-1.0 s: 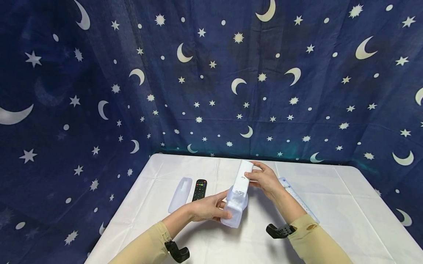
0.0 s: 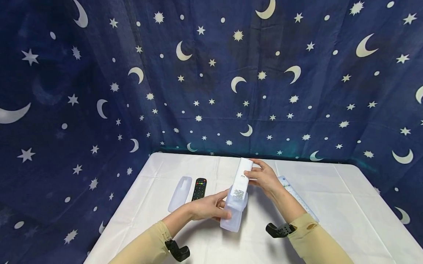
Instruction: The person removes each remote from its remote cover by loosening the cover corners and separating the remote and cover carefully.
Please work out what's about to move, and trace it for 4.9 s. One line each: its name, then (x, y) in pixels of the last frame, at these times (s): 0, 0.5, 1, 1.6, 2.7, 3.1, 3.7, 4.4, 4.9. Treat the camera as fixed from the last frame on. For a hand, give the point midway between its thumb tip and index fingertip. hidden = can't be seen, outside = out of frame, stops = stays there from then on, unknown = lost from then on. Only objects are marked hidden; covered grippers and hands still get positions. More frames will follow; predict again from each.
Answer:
white remote control: (241, 183) (241, 182) (242, 180) (242, 181) (242, 182) (242, 182) (246, 175) (253, 171) (247, 180)
translucent silicone remote cover: (233, 212) (233, 214) (234, 211) (233, 213) (230, 219) (229, 219) (226, 221) (223, 206) (222, 194)
left hand: (236, 204) (235, 206) (235, 205) (235, 204) (237, 204) (235, 205) (231, 209) (223, 193) (222, 182)
right hand: (249, 167) (249, 167) (250, 164) (250, 166) (250, 167) (251, 166) (258, 163) (259, 165) (250, 180)

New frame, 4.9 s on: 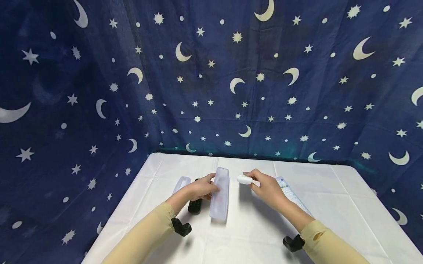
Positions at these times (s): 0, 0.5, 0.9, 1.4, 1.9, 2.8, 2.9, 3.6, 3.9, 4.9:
white remote control: (246, 180) (242, 188) (242, 194) (241, 199) stops
left hand: (220, 183) (222, 185) (221, 188) (218, 190) (218, 190) (227, 174) (230, 174) (272, 193) (284, 203) (293, 203)
right hand: (249, 181) (247, 194) (246, 201) (247, 208) (248, 210) (270, 195) (277, 190) (301, 191) (303, 195) (300, 200)

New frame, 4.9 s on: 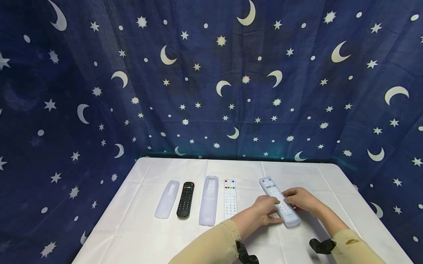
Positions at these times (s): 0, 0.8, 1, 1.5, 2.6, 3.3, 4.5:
white remote control: (279, 201) (267, 190) (264, 186) (263, 177) (263, 181) (268, 198) (261, 190)
translucent silicone remote cover: (279, 202) (267, 190) (264, 187) (263, 177) (263, 182) (268, 198) (261, 191)
left hand: (279, 202) (264, 185) (261, 181) (259, 175) (259, 178) (262, 198) (257, 184)
right hand: (286, 199) (274, 189) (271, 184) (270, 176) (270, 180) (272, 198) (269, 185)

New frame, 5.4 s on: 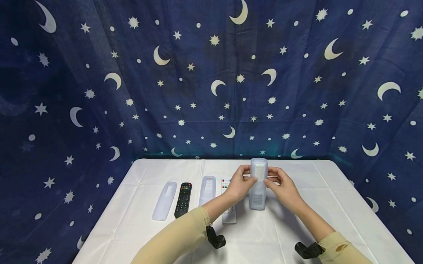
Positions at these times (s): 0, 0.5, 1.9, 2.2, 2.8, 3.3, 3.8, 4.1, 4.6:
right hand: (267, 174) (268, 163) (266, 168) (267, 167) (266, 167) (266, 170) (271, 172) (271, 178) (270, 184)

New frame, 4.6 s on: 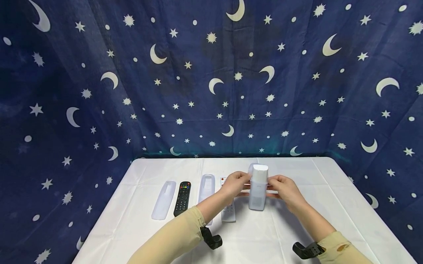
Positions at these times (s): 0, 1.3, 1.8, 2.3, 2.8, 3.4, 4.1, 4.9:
translucent silicone remote cover: (257, 191) (258, 196) (258, 197) (256, 198) (257, 200) (259, 199) (261, 199) (261, 202)
left hand: (253, 177) (254, 190) (252, 192) (249, 195) (249, 197) (252, 192) stops
right hand: (269, 182) (270, 197) (269, 196) (268, 198) (269, 199) (267, 171) (274, 163) (272, 165)

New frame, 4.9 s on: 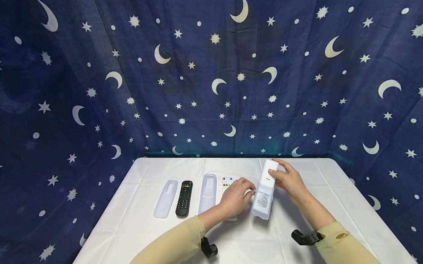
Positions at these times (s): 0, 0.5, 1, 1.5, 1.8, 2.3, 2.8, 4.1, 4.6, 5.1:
translucent silicone remote cover: (262, 202) (263, 205) (262, 211) (262, 214) (264, 217) (264, 219) (265, 206) (261, 207) (260, 213) (262, 217)
left hand: (256, 193) (255, 198) (269, 200) (268, 202) (272, 204) (272, 209) (256, 196) (262, 196) (267, 204) (272, 211)
right hand: (274, 165) (274, 168) (271, 171) (271, 174) (271, 173) (270, 172) (277, 166) (276, 166) stops

